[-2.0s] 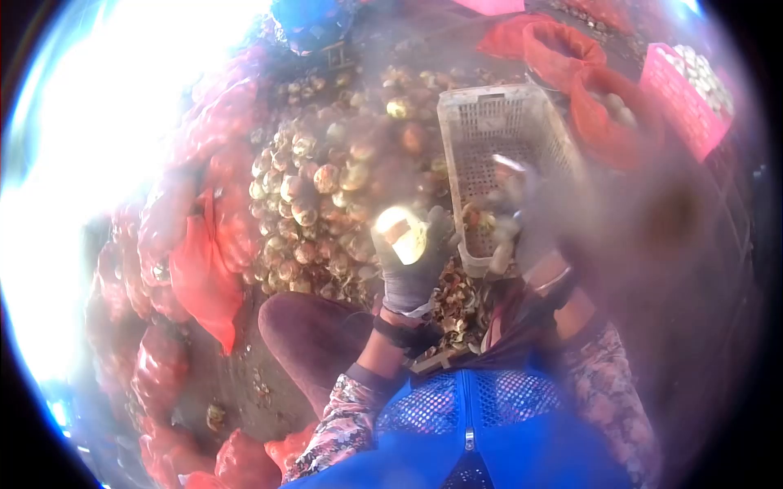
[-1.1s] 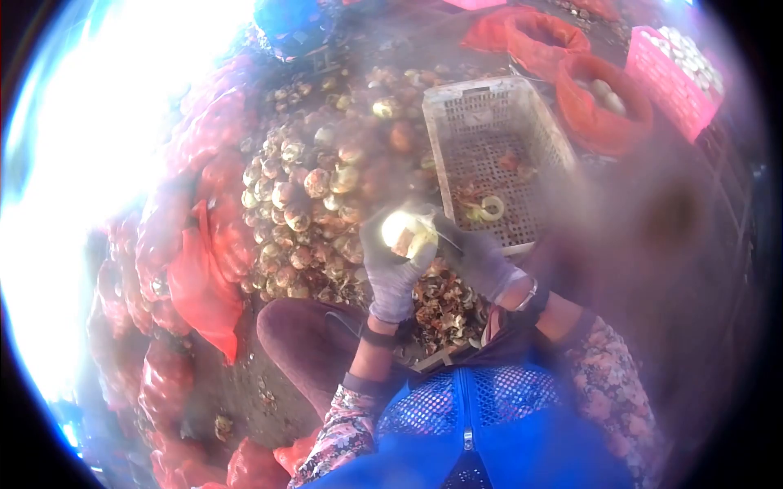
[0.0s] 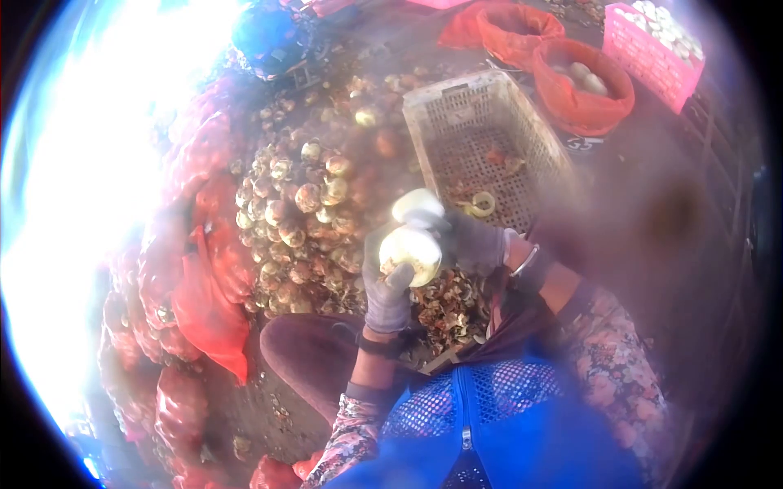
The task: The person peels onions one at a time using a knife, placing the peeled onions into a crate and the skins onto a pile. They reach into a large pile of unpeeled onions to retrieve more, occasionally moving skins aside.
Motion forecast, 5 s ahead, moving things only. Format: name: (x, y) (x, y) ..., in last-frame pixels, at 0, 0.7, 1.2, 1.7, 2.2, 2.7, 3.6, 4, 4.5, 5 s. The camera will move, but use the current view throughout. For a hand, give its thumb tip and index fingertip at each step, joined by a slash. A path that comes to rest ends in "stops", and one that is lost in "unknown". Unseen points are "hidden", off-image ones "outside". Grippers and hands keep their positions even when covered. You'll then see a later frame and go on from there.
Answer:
curved knife: (433, 222) (470, 190) (430, 252) (440, 216) (428, 232) (464, 191) (432, 220) (437, 221) (443, 212) (476, 207)
small pale onion: (410, 256) (408, 248) (401, 244) (414, 250) (397, 244) (393, 250) (393, 249) (382, 253) (385, 249) (370, 251)
left hand: (408, 266)/(399, 226) (382, 240)/(422, 225) (417, 251)/(392, 221) (429, 263)/(404, 224) (403, 246)/(381, 227) (374, 257)/(389, 223) (369, 242)/(391, 229) (351, 249)/(395, 231) (369, 241)/(387, 231) (343, 243)/(364, 232)
right hand: (428, 252)/(407, 227) (439, 216)/(431, 206) (427, 249)/(413, 212) (426, 233)/(416, 207) (415, 236)/(405, 212) (437, 209)/(431, 189) (416, 243)/(408, 215) (414, 243)/(403, 222) (421, 224)/(411, 193) (471, 232)/(466, 216)

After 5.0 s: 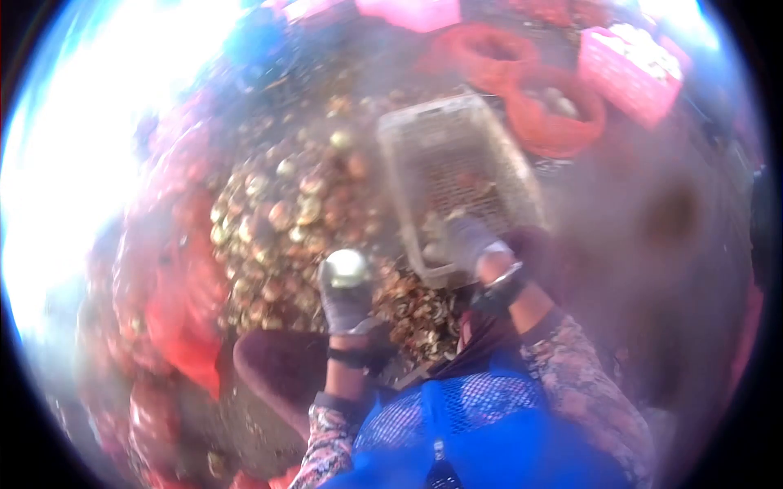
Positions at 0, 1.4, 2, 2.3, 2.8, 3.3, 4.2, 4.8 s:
curved knife: (448, 227) (395, 285) (401, 206) (424, 233) (443, 207) (440, 205) (397, 254) (400, 256)
brownish yellow onion: hidden hidden (342, 211) (385, 219) (405, 217) (383, 229) (356, 254) (348, 267)
left hand: (321, 261)/(341, 251) (338, 272)/(321, 262) (338, 223)/(342, 201) (380, 234)/(371, 198) (387, 251)/(362, 220) (369, 249)/(377, 223) (333, 257)/(341, 228) (356, 279)/(343, 244)
right hand: (443, 251)/(439, 236) (425, 285)/(399, 270) (387, 217)/(380, 220) (415, 198)/(400, 233) (429, 192)/(414, 211) (405, 225)/(396, 199) (381, 270)/(367, 233) (391, 272)/(372, 243)

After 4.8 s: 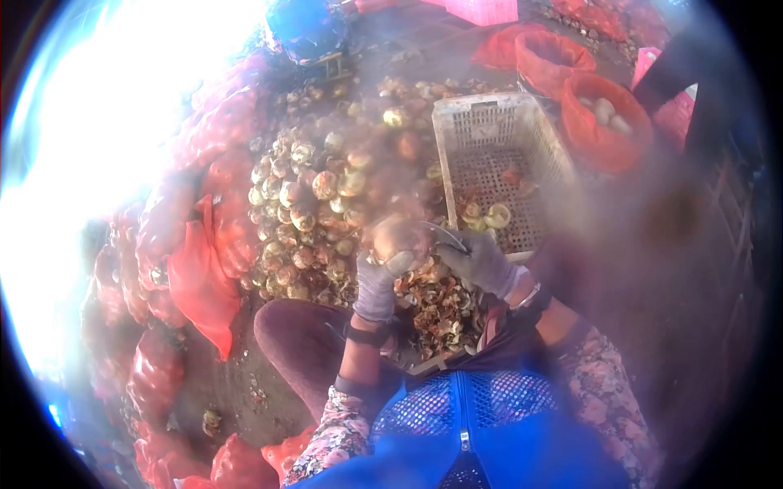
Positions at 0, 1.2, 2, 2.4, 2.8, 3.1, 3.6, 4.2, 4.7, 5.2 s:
curved knife: (450, 240) (443, 256) (441, 247) (456, 234) (468, 220) (490, 210) (444, 234) (452, 236) (438, 254) (448, 248)
brownish yellow onion: (400, 242) (407, 253) (423, 256) (422, 271) (432, 283) (415, 252) (423, 247) (393, 239) (399, 247) (410, 255)
left hand: (409, 254)/(396, 220) (434, 267)/(400, 227) (405, 253)/(428, 235) (396, 276)/(420, 240) (427, 279)/(442, 257) (394, 247)/(420, 240) (441, 266)/(406, 212) (413, 254)/(393, 218) (427, 258)/(385, 230) (435, 261)/(399, 235)
right hand: (439, 254)/(425, 223) (446, 268)/(431, 250) (448, 249)/(430, 237) (449, 268)/(429, 253) (453, 244)/(451, 255) (461, 220)/(473, 242) (449, 244)/(433, 250) (440, 243)/(434, 210) (432, 262)/(424, 248) (426, 259)/(424, 247)

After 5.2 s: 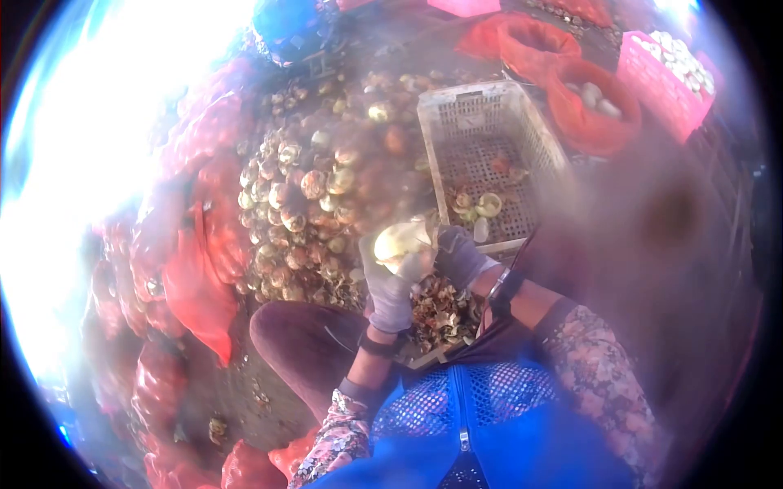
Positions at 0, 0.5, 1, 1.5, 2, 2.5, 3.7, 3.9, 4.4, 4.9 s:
curved knife: (440, 238) (444, 239) (445, 237) (468, 218) (466, 204) (457, 215) (430, 246) (439, 242) (453, 211) (460, 206)
brownish yellow onion: (403, 248) (403, 252) (396, 251) (423, 276) (420, 251) (411, 246) stops
left hand: (428, 252)/(390, 229) (385, 261)/(403, 229) (371, 255)/(409, 233) (404, 283)/(432, 243) (436, 259)/(421, 233) (422, 251)/(408, 232) (434, 256)/(406, 225) (437, 259)/(411, 225) (434, 253)/(401, 223) (437, 262)/(403, 225)
right hand: (419, 251)/(416, 240) (423, 248)/(412, 235) (432, 244)/(422, 214) (444, 256)/(430, 222) (441, 235)/(438, 229) (444, 227)/(442, 196) (433, 247)/(425, 218) (435, 238)/(424, 211) (441, 233)/(432, 233) (434, 226)/(435, 208)

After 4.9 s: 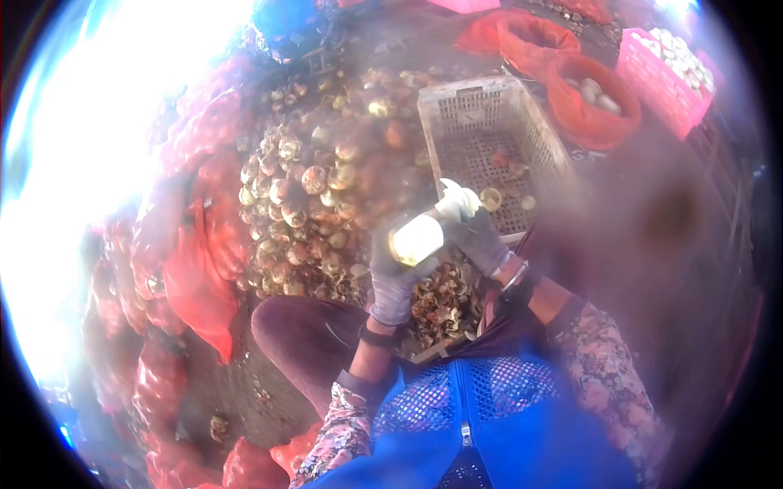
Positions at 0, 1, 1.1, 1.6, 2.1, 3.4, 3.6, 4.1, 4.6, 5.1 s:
curved knife: (460, 200) (498, 175) (501, 178) (543, 156) (575, 178) hidden hidden hidden (405, 168) (419, 162)
brownish yellow onion: (414, 242) (371, 223) (382, 224) (531, 104) (603, 80) stops
low wooden stool: (436, 350) (436, 350) (436, 350) hidden hidden (404, 340) (400, 324) stops
left hand: (437, 256)/(404, 220) (351, 234)/(361, 211) (366, 234)/(374, 212) (419, 244)/(396, 212) (466, 328)/(467, 321) (433, 364)/(434, 370) (418, 355)/(421, 359) (427, 282)/(425, 280) (374, 200)/(373, 199) (356, 149)/(339, 141)
right hand: (435, 221)/(435, 202) (486, 184)/(493, 153) (466, 200)/(469, 166) (554, 118)/(530, 115) (598, 153)/(578, 126) (596, 229)/(596, 222) (592, 228)/(591, 226) (541, 170)/(546, 151) (413, 176)/(408, 164) (428, 161)/(423, 155)

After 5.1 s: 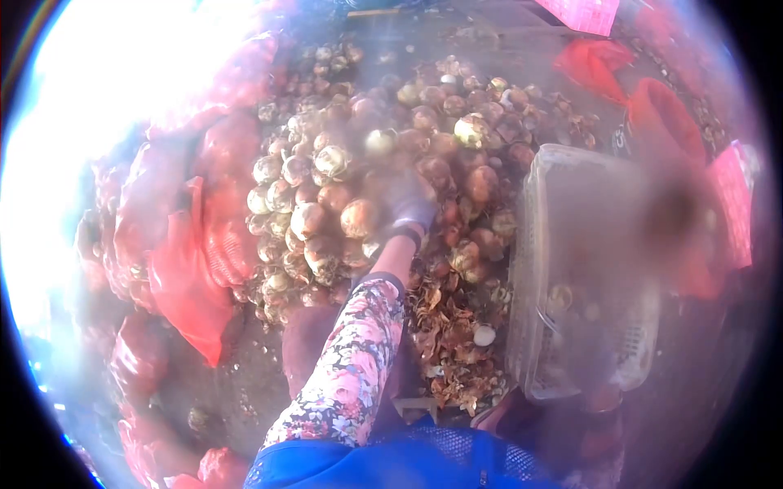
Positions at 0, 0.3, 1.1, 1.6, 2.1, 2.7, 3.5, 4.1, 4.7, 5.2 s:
curved knife: (547, 322) (563, 329) (615, 351) (556, 378) (545, 365) (538, 357) (533, 344) (569, 389) (597, 343) (651, 308)
orange-skinned onion: hidden hidden (562, 398) (523, 358) (522, 365) (524, 374) (525, 394) (508, 397) (519, 372) (492, 350)
left hand: (428, 191)/(407, 169) (441, 185)/(416, 170) (560, 442)/(577, 354) (531, 389)/(526, 313) (526, 396)/(528, 320) (530, 399)/(533, 335) (509, 400)/(543, 360) (496, 407)/(520, 362) (529, 377)/(542, 337) (470, 352)/(512, 322)
right hand: (561, 332)/(555, 311) (563, 331)/(559, 301) (586, 371)/(568, 361) (544, 388)/(558, 347) (536, 382)/(538, 342) (524, 371)/(528, 335) (531, 352)/(542, 319) (545, 419)/(553, 377) (566, 361)/(579, 326) (630, 315)/(626, 302)

